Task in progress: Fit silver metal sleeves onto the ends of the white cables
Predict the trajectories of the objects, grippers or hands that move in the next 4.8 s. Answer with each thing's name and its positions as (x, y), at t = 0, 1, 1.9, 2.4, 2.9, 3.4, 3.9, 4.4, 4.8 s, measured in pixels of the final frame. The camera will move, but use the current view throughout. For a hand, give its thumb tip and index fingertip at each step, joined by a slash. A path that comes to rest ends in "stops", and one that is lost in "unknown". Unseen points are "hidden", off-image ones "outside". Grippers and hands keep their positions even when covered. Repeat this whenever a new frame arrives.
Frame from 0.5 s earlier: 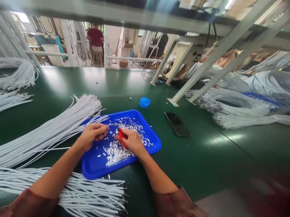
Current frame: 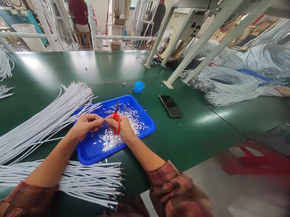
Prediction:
red-handled scissors: (116, 119) (121, 121) (115, 126) (118, 126) (111, 134) (112, 137) (112, 136) (110, 127) (120, 123)
single white cable: (52, 140) (62, 162) stops
bunch of white cables: hidden outside (30, 159) (29, 159) (21, 165) (27, 163) (26, 166) (30, 163) (31, 161)
left hand: (136, 122)/(133, 126) (98, 124)/(103, 110) (139, 126)/(136, 125) (135, 123)/(131, 123) (129, 118)/(126, 120) (130, 117)/(128, 120) (130, 117)/(129, 124) (133, 120)/(134, 122) (133, 122)/(133, 122)
right hand: (137, 119)/(137, 121) (147, 113)/(148, 122) (139, 120)/(138, 121) (141, 119)/(142, 123) (137, 127)/(140, 129) (137, 129)/(146, 134) (136, 128)/(142, 133) (135, 118)/(135, 120) (146, 111)/(148, 120)

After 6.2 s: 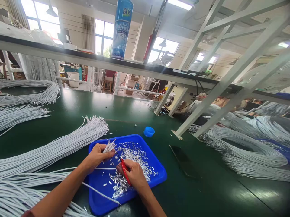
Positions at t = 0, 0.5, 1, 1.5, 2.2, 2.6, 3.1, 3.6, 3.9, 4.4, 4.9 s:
red-handled scissors: (124, 168) (124, 168) (122, 161) (133, 160) (126, 167) (125, 168) (124, 167) (124, 161) (136, 158) (126, 165) (125, 166)
bunch of white cables: (63, 175) (63, 176) (69, 175) (66, 174) (67, 172) (67, 171) (66, 173) (70, 172) (68, 173) (67, 173) (70, 170)
left hand: (148, 154)/(146, 156) (148, 156)/(146, 160) (151, 161)/(148, 165) (149, 158)/(147, 160) (149, 154)/(147, 155) (148, 154)/(148, 155) (149, 156)/(148, 160) (152, 161)/(148, 166) (150, 159)/(151, 159) (149, 156)/(145, 157) (148, 154)/(144, 157)
right hand: (150, 167)/(155, 175) (149, 167)/(157, 176) (151, 160)/(152, 165) (157, 158)/(158, 161) (151, 167)/(161, 177) (149, 169)/(153, 176) (150, 168)/(154, 174) (152, 159)/(153, 165) (160, 154)/(160, 161) (151, 166)/(161, 174) (151, 167)/(161, 176)

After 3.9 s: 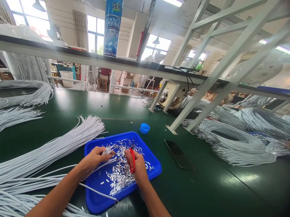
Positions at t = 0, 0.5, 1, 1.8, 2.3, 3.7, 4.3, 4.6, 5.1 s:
red-handled scissors: (132, 157) (123, 165) (122, 166) (120, 166) (123, 158) (129, 157) (121, 164) stops
left hand: (146, 157)/(147, 157) (145, 154)/(142, 155) (144, 152)/(141, 156) (145, 156)/(142, 160) (147, 159)/(142, 161) (145, 158)/(145, 155) (142, 154)/(141, 154) (143, 154)/(141, 154) (144, 154)/(143, 157)
right hand: (156, 151)/(157, 158) (148, 164)/(158, 170) (148, 165)/(158, 172) (145, 165)/(153, 173) (147, 156)/(147, 159) (152, 155)/(151, 154) (146, 165)/(157, 173) stops

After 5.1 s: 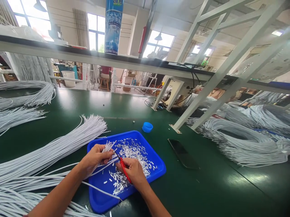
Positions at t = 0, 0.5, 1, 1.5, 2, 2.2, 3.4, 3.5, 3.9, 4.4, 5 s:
red-handled scissors: (123, 166) (127, 165) (126, 160) (128, 158) (131, 157) (132, 157) (132, 154) (138, 149) (147, 143) (142, 145) (128, 162)
bunch of white cables: (63, 176) (54, 183) (63, 178) (65, 176) (68, 175) (69, 174) hidden hidden hidden (95, 160) (65, 171)
left hand: (146, 154)/(145, 156) (144, 154)/(145, 157) (149, 158)/(142, 163) (149, 161)/(146, 159) unknown
right hand: (149, 165)/(159, 172) (151, 163)/(158, 168) (155, 154)/(156, 160) (151, 161)/(150, 158) (154, 157)/(153, 160) (155, 156)/(154, 160) (148, 165)/(159, 172) (149, 166)/(159, 169) (154, 158)/(149, 153) (164, 150)/(169, 154) (153, 162)/(158, 168)

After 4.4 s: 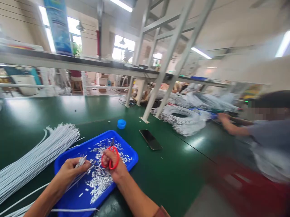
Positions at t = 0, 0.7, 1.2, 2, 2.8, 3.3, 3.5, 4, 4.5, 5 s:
red-handled scissors: (111, 156) (97, 180) (94, 185) (93, 187) (78, 172) (106, 163) (102, 162) (103, 158) (104, 156) (104, 156)
bunch of white cables: (39, 199) outside outside outside outside outside (3, 214) outside outside outside
left hand: (124, 167)/(121, 171) (116, 165)/(115, 165) (117, 161)/(114, 167) (118, 162)/(116, 167) (118, 161)/(114, 168) (118, 161)/(118, 166) (121, 166)/(120, 165) (121, 165)/(121, 166) (121, 165)/(121, 168) (118, 162)/(117, 162)
right hand: (136, 152)/(142, 154) (126, 168)/(133, 173) (126, 173)/(136, 177) (123, 173)/(135, 177) (117, 160)/(122, 162) (131, 162)/(134, 164) (127, 163)/(130, 166) (128, 159)/(127, 161) (129, 155)/(128, 159) (129, 155)/(128, 158)

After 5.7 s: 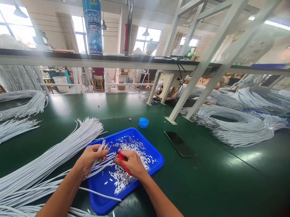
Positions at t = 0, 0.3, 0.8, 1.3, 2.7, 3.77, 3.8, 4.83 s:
red-handled scissors: (122, 160) (121, 164) (120, 166) (123, 160) (124, 164) (124, 168) (124, 168) (126, 162)
bunch of white cables: (57, 183) (53, 186) (51, 190) (55, 189) (56, 191) (55, 189) stops
left hand: (141, 152)/(138, 154) (141, 151)/(139, 155) (142, 152)/(141, 156) (145, 156)/(144, 158) (147, 159)/(145, 160) (143, 152)/(143, 152) (143, 152)/(143, 152) (145, 156)/(145, 160)
right hand: (146, 160)/(151, 165) (146, 162)/(157, 168) (145, 163)/(155, 169) (146, 153)/(145, 156) (146, 157)/(146, 158) (149, 162)/(158, 168) (149, 162)/(158, 168) (148, 155)/(148, 156)

